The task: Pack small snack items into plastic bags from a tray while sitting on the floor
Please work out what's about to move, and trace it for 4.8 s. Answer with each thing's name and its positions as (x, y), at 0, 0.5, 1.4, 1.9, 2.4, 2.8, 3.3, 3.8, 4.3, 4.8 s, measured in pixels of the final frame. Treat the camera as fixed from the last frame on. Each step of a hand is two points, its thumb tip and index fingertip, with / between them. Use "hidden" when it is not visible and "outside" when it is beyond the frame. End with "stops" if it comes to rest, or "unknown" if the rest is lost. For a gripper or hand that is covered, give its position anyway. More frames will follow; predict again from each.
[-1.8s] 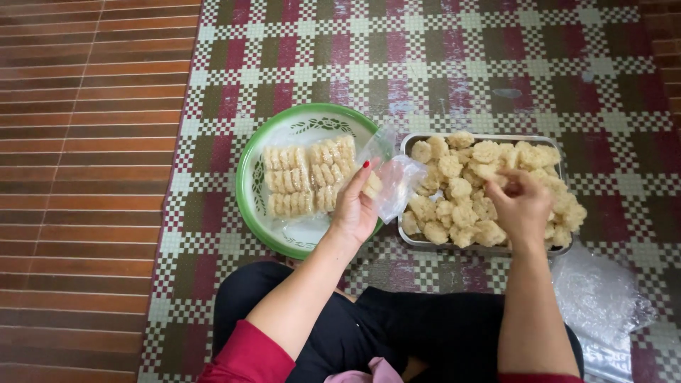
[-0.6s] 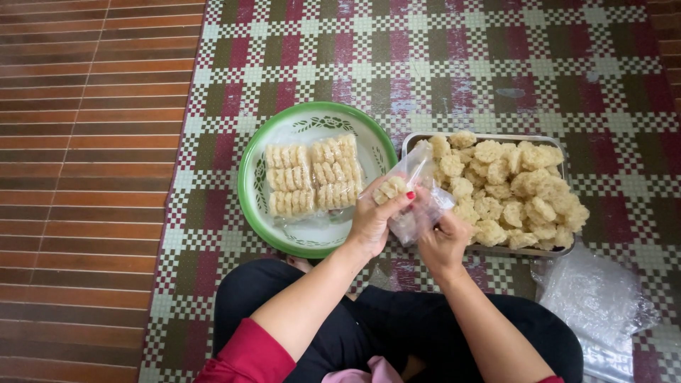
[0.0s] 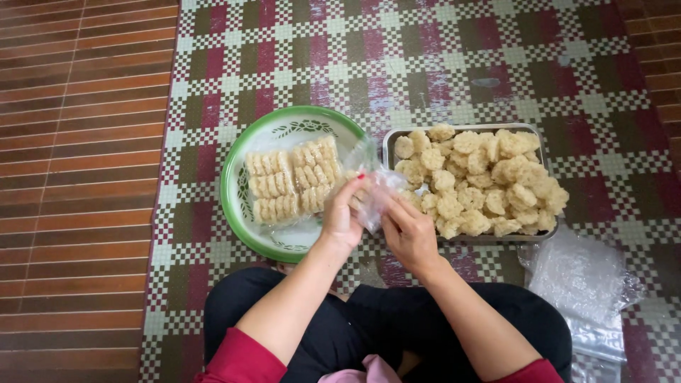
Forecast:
clear plastic bag: (369, 189) (361, 181) (370, 188) (386, 195) (400, 198) (390, 195) (385, 192) (372, 188) (369, 184) (368, 179)
round rice cracker: hidden (450, 208) (388, 193) (389, 184) (401, 183) hidden hidden hidden hidden hidden
round rice cracker: hidden hidden hidden hidden hidden hidden hidden hidden (525, 193) (421, 191)
left hand: (361, 178)/(358, 181) (356, 165)/(352, 171) (364, 170)/(359, 163) (388, 188)/(378, 165) (400, 201)/(390, 168) (388, 190)/(380, 166) (375, 181)/(371, 161) (358, 175)/(359, 152) (353, 180)/(357, 152) (349, 169)/(352, 148)
right hand: (386, 210)/(374, 198) (440, 222)/(459, 212) (396, 197)/(400, 193) (410, 197)/(404, 196) (414, 193)/(408, 192) (398, 198)/(398, 200) (376, 206)/(386, 197) (484, 159)/(486, 154) (533, 182)/(539, 178) (423, 200)/(441, 182)

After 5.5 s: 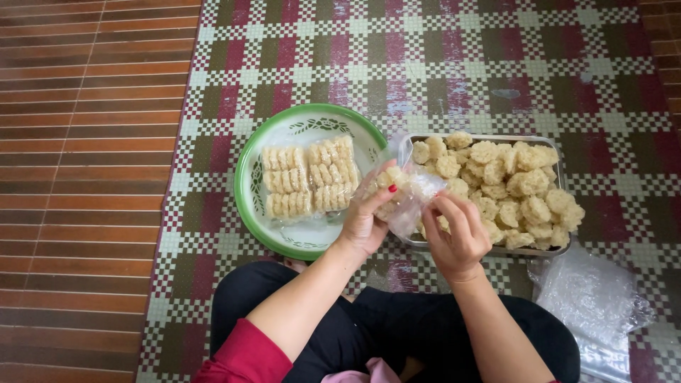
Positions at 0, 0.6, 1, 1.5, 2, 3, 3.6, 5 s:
clear plastic bag: (402, 194) (413, 194) (414, 196) (416, 201) (416, 212) (422, 225) (412, 222) (399, 198)
left hand: (396, 185)/(391, 159) (410, 196)/(400, 162) (410, 194)/(405, 158) (413, 202)/(409, 165) (408, 198)/(415, 175) (416, 210)/(422, 193) (407, 203)/(410, 190) (386, 173)/(393, 161)
right hand: (435, 198)/(434, 201) (441, 196)/(447, 202) (440, 194)/(444, 193) (436, 202)/(464, 190) (434, 216)/(434, 204) (443, 205)/(450, 203) (429, 225)/(443, 177) (447, 198)/(446, 189)

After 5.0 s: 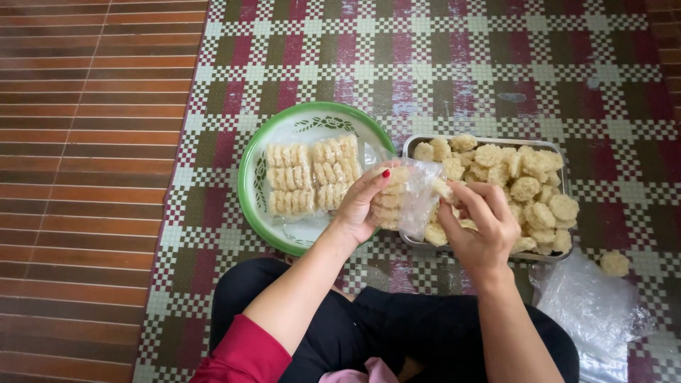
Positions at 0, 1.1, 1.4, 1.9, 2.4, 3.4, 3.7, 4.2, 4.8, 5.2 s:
clear plastic bag: (403, 196) (415, 210) (412, 210) (415, 214) (414, 217) (419, 219) (418, 219) (420, 223) stops
round rice cracker: (443, 189) (445, 202) (437, 202) (441, 206) (442, 204) (436, 206) (428, 198) (431, 202) (429, 204) (423, 198)
left hand: (391, 170)/(398, 159) (402, 190)/(407, 174) (404, 193)/(409, 177) (407, 198)/(413, 183) (406, 195)/(414, 177) (404, 195)/(414, 175) (406, 195)/(417, 172) (409, 202)/(417, 178) (416, 208)/(427, 185) (410, 205)/(422, 186)
right hand: (452, 196)/(451, 186) (451, 199)/(447, 196) (437, 200)/(439, 198) (438, 198)/(443, 194) (447, 212)/(445, 194) (482, 196)/(485, 192) (431, 222)/(445, 189) (445, 220)/(452, 199) (443, 220)/(448, 215) (449, 213)/(463, 216)

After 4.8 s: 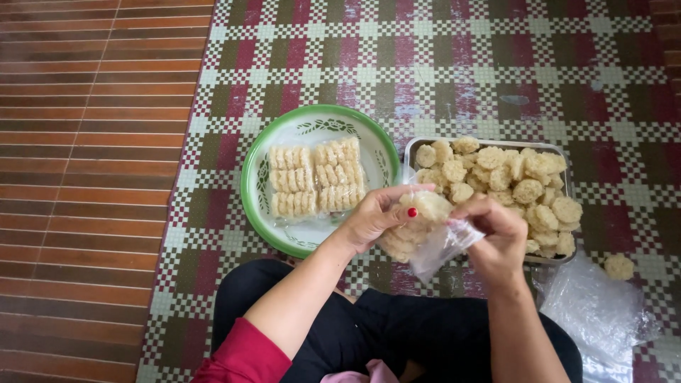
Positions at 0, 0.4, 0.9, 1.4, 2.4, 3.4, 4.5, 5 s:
clear plastic bag: (426, 228) (426, 228) (426, 232) (434, 235) (430, 241) (441, 199) (405, 184) (395, 183)
round rice cracker: (432, 205) (426, 199) (421, 205) (425, 209) (414, 215) hidden hidden hidden
left hand: (419, 209)/(430, 186) (413, 206)/(425, 187) (424, 220)/(432, 187) (434, 233)/(438, 187) (433, 244)/(429, 177) (371, 167)/(420, 166) (380, 166)/(380, 142) (363, 162)/(383, 145)
right hand: (446, 221)/(452, 216) (452, 214)/(466, 217) (435, 224)/(459, 236) (453, 215)/(479, 235) (436, 229)/(461, 241) (490, 194)/(493, 228) (393, 218)/(398, 232) (381, 232)/(388, 215)

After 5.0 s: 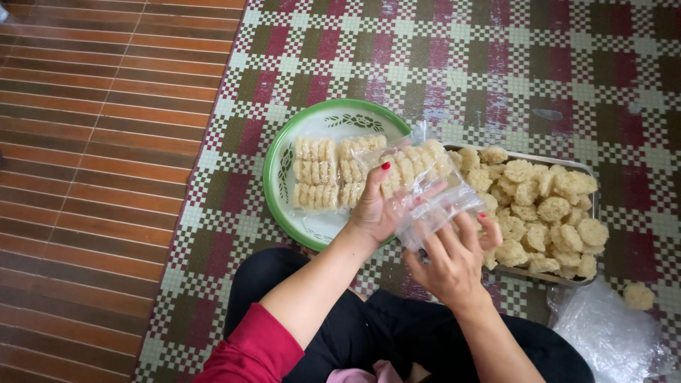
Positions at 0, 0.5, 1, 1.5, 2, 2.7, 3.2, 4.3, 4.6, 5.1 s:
clear plastic bag: (424, 188) (421, 186) (433, 191) (414, 186) (396, 174) (405, 171) (399, 160) (421, 175) (416, 168) (415, 165)
round rice cracker: hidden hidden hidden hidden hidden (493, 171) (430, 199) (405, 197) (397, 194) (398, 202)
left hand: (393, 165)/(412, 149) (376, 158)/(401, 133) (386, 160)/(417, 158) (359, 149)/(398, 147) (336, 146)/(373, 138) (360, 141)/(388, 148) (356, 142)/(397, 146) (401, 168)/(399, 157) (409, 154)/(372, 152) (413, 176)/(394, 154)
right hand: (405, 236)/(415, 220) (401, 261)/(411, 230) (421, 239)/(417, 224) (425, 269)/(419, 233) (515, 207)/(522, 196) (495, 177)/(498, 181) (429, 207)/(449, 198) (412, 213)/(425, 217) (401, 216)/(410, 218) (405, 218)/(401, 221)

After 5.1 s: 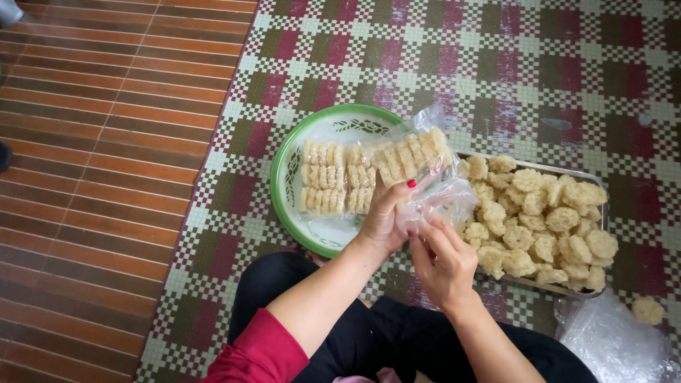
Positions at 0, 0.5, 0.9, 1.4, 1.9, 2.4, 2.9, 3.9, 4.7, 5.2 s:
clear plastic bag: (425, 173) (423, 171) (431, 176) (417, 178) (401, 176) (405, 175) (407, 176) (430, 184) (419, 185) (425, 192)
round rice cracker: (406, 210) (406, 209) (403, 206) (399, 202) (388, 199) (393, 197) (392, 195) hidden hidden hidden
round rice cracker: hidden hidden hidden hidden hidden (567, 215) (567, 218) (436, 203) (419, 210) (418, 214)
left hand: (423, 184)/(404, 162) (422, 189)/(393, 162) (434, 193)/(404, 168) (410, 188)/(399, 160) (396, 184)/(391, 144) (399, 180)/(397, 147) (401, 178)/(399, 144) (432, 184)/(390, 160) (431, 186)/(406, 160) (426, 203)/(416, 175)
right hand: (414, 226)/(409, 229) (411, 233)/(414, 243) (435, 231)/(415, 212) (440, 232)/(431, 227) (635, 222)/(653, 208) (554, 207)/(586, 221) (577, 220)/(581, 211) (436, 213)/(445, 218) (419, 228)/(436, 214) (461, 213)/(464, 209)

